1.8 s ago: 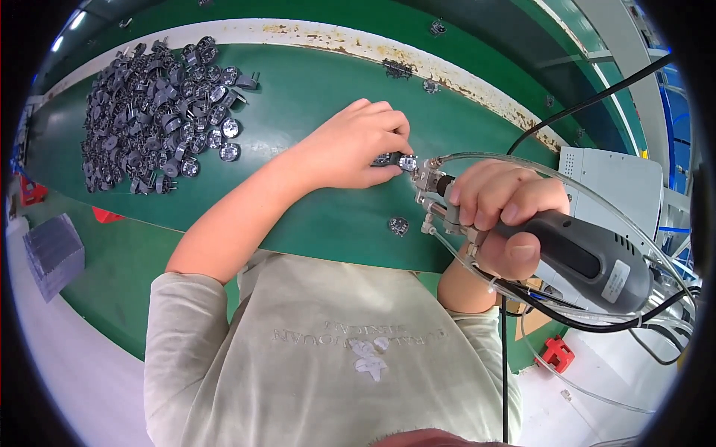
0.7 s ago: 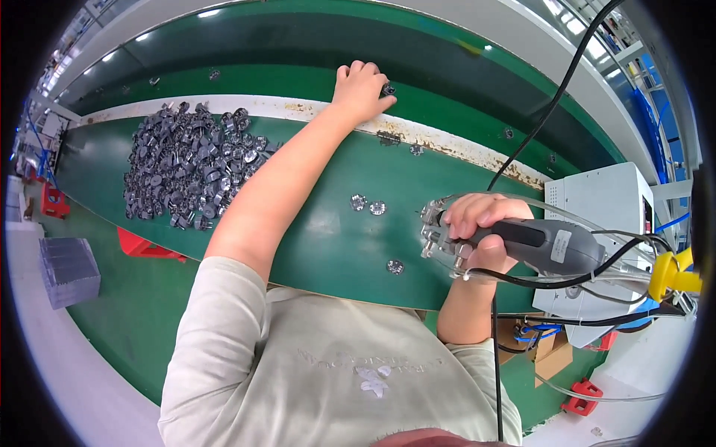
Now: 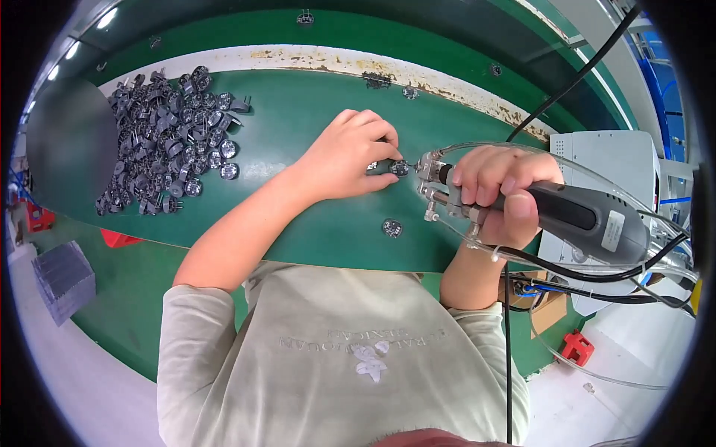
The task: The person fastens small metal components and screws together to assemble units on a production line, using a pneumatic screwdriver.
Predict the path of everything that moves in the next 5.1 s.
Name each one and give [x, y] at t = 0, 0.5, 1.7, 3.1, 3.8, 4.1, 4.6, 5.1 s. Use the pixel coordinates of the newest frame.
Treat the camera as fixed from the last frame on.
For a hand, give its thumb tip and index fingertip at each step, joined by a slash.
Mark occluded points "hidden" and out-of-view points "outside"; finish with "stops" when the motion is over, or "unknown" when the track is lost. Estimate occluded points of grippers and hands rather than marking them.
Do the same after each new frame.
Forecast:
grey pneumatic screwdriver: [559, 210] [544, 201] [540, 214] [574, 235] [546, 215] [529, 226] [598, 263] [568, 205]
small grey plug insert: [399, 168] [402, 166] [396, 167] [397, 166] [398, 168] [397, 163] [405, 90] [370, 27]
small grey plug insert: [494, 69] [494, 69] [494, 69] [494, 69] [494, 69] [494, 69] [494, 69] [345, 20]
left hand: [387, 178]/[394, 160] [390, 176]/[397, 159] [387, 176]/[398, 160] [385, 175]/[397, 159] [387, 175]/[397, 161] [386, 173]/[396, 159] [391, 102]/[396, 84] [347, 40]/[347, 23]
right hand: [500, 198]/[513, 181] [470, 181]/[490, 172] [494, 219]/[489, 186] [528, 256]/[535, 202] [511, 228]/[495, 191] [459, 216]/[469, 192] [556, 297]/[569, 218] [495, 215]/[526, 188]

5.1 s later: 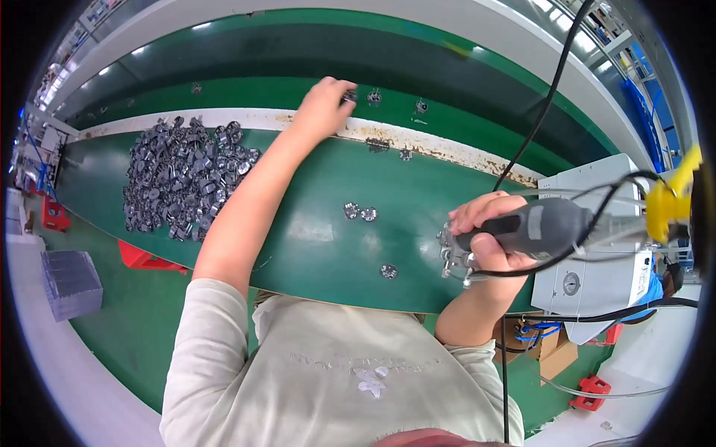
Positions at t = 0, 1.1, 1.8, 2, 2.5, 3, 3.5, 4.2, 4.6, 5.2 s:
grey pneumatic screwdriver: [526, 227] [504, 231] [495, 230] [490, 225] [509, 252] [495, 238] [483, 238] [529, 257] [507, 239] [523, 223]
small grey plug insert: [349, 96] [377, 207] [376, 207] [378, 208] [379, 211] [377, 209] [375, 206] [388, 124] [364, 110] [364, 110]
small grey plug insert: [421, 107] [421, 107] [421, 107] [421, 107] [421, 107] [421, 107] [421, 107] [421, 107] [402, 140] [380, 177]
left hand: [355, 109]/[355, 93] [384, 230]/[390, 215] [387, 229]/[390, 215] [385, 229]/[391, 215] [383, 229]/[392, 213] [383, 228]/[393, 215] [382, 227]/[390, 215] [400, 140]/[400, 123] [289, 85]/[255, 71] [377, 177]/[369, 170]
right hand: [462, 243]/[487, 219] [467, 237]/[474, 216] [458, 236]/[465, 216] [425, 220]/[445, 212] [479, 269]/[479, 235] [453, 254]/[462, 227] [441, 251]/[449, 227] [504, 288]/[501, 239] [440, 254]/[466, 221] [481, 244]/[490, 205]

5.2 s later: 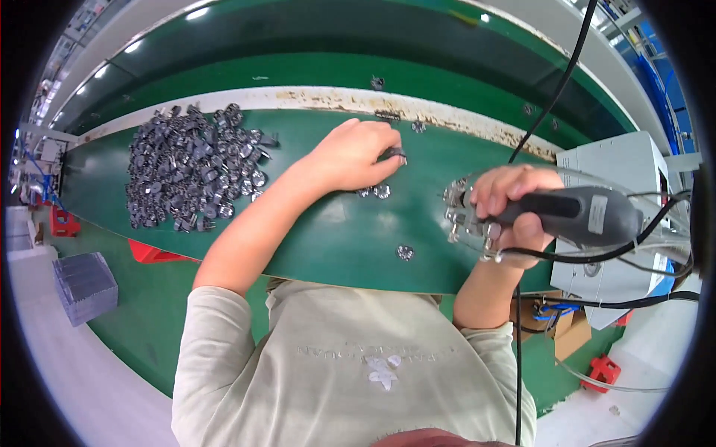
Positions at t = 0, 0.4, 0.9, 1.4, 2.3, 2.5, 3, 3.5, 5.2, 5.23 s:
grey pneumatic screwdriver: [554, 210] [548, 221] [555, 224] [545, 224] [533, 221] [526, 221] [560, 242] [534, 226] [551, 215] [550, 215]
small grey plug insert: [395, 155] [344, 154] [298, 155] stops
small grey plug insert: [383, 191] [383, 191] [383, 191] [403, 197] [402, 198] [403, 198] [402, 198] [404, 198] [345, 59] [345, 59]
small grey plug insert: [528, 108] [528, 108] [528, 108] [528, 108] [528, 108] [528, 108] [528, 108] [528, 108] [395, 84] [401, 94]
left hand: [391, 154]/[382, 147] [342, 170]/[353, 141] [400, 213]/[403, 189] [394, 212]/[398, 191] [395, 209]/[398, 195] [396, 208]/[399, 194] [395, 209]/[400, 193] [394, 209]/[405, 194] [394, 91]/[397, 81] [402, 108]/[400, 95]
right hand: [509, 232]/[517, 187] [507, 242]/[503, 195] [506, 227]/[519, 204] [502, 231]/[505, 204] [491, 229]/[494, 202] [482, 221]/[484, 200] [512, 268]/[517, 222] [493, 242]/[488, 210] [509, 224]/[506, 189] [511, 225]/[509, 191]

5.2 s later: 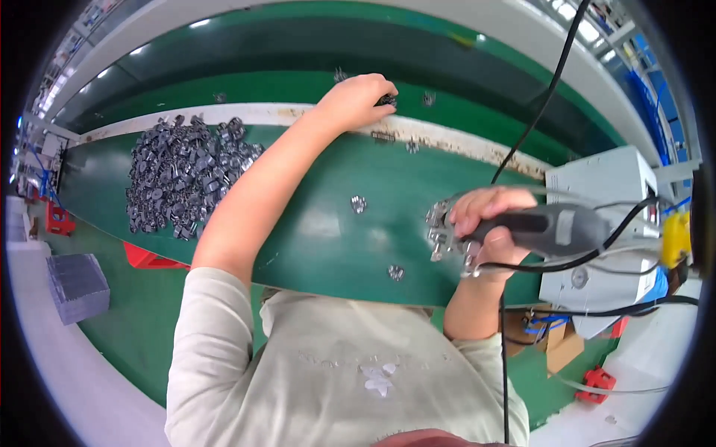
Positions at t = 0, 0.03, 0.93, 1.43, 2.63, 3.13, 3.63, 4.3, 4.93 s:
grey pneumatic screwdriver: [535, 227] [534, 227] [523, 226] [506, 236] [510, 245] [502, 257] [556, 268] [524, 228] [532, 231]
small grey plug insert: [387, 102] [392, 112] [377, 205] [376, 205] [371, 204] [371, 202] [382, 141] [337, 81] [337, 81]
small grey plug insert: [428, 98] [428, 98] [428, 98] [428, 98] [428, 98] [428, 98] [428, 98] [280, 85] [350, 124]
left hand: [387, 108]/[390, 98] [395, 124]/[393, 112] [391, 222]/[394, 209] [392, 223]/[395, 208] [388, 223]/[396, 209] [388, 221]/[394, 208] [394, 148]/[395, 134] [270, 85]/[277, 72] [346, 133]/[353, 118]
right hand: [493, 237]/[491, 203] [495, 238]/[495, 205] [482, 224]/[483, 212] [440, 224]/[461, 217] [470, 259]/[470, 228] [415, 252]/[441, 234] [526, 292]/[522, 234] [466, 239]/[487, 208] [484, 243]/[501, 206]

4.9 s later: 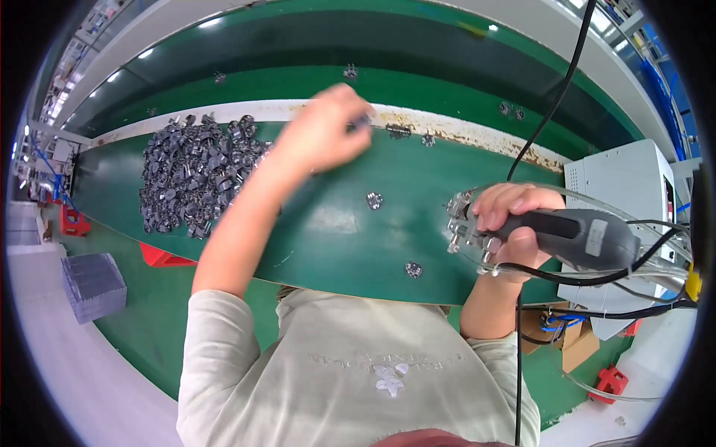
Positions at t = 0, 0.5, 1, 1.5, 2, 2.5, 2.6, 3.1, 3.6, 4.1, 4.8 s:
grey pneumatic screwdriver: [550, 230] [563, 235] [566, 233] [577, 233] [561, 240] [562, 242] [562, 242] [548, 239] [530, 232] [513, 217] [523, 239]
small grey plug insert: [362, 120] [363, 150] [363, 178] [363, 204] stops
small grey plug insert: [413, 269] [413, 269] [413, 269] [417, 278] [406, 203] [416, 206] [414, 204] [408, 209] stops
left hand: [359, 128]/[365, 113] [411, 238]/[422, 226] [394, 227]/[408, 220] [407, 281]/[423, 261] [396, 218]/[401, 192] [410, 218]/[417, 196] [405, 218]/[415, 196] [399, 220]/[406, 199] unknown
right hand: [501, 243]/[519, 203] [537, 250]/[524, 201] [547, 255]/[530, 200] [559, 245]/[535, 199] [512, 245]/[518, 215] [535, 266]/[528, 218] [535, 264]/[529, 216] [519, 252]/[509, 217] [494, 248]/[490, 214] [426, 216]/[447, 199] [488, 258]/[482, 225]

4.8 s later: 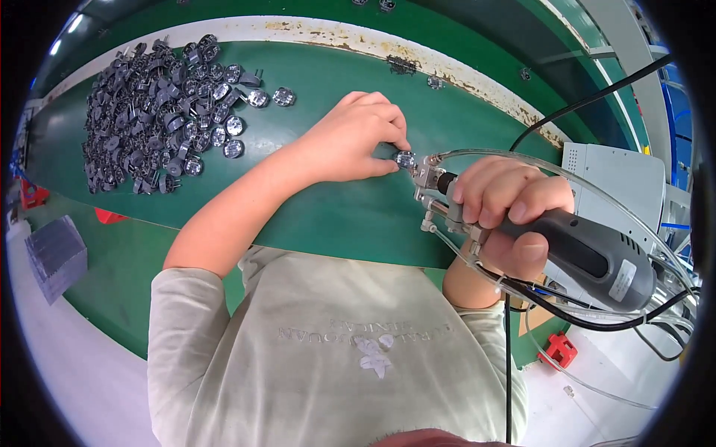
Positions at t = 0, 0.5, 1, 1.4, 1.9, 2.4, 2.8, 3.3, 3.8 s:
grey pneumatic screwdriver: [571, 246] [552, 259] [614, 285] [597, 231] [580, 227] [579, 206] [592, 229] [614, 253] [580, 236]
small grey plug insert: [405, 160] [407, 160] [434, 58] outside outside outside outside outside hidden
small grey plug insert: [549, 90] [549, 90] [549, 90] outside [294, 4] [284, 24] [275, 43] [264, 71] [264, 71]
small grey plug insert: [387, 4] [387, 4] [387, 4] hidden hidden hidden hidden [482, 79] [419, 161]
left hand: [388, 166]/[400, 151] [388, 167]/[399, 153] [415, 65]/[419, 50] outside outside [341, 3]/outside [303, 67]/[302, 35] [442, 88]/[456, 70] [395, 171]/[405, 152]
right hand: [532, 260]/[522, 212] [469, 237]/[490, 212] [594, 319]/[597, 246] [564, 243]/[567, 197] [548, 239]/[554, 195] [558, 221]/[557, 177] [563, 238]/[567, 189] [576, 229]/[593, 213] [541, 226]/[540, 200]

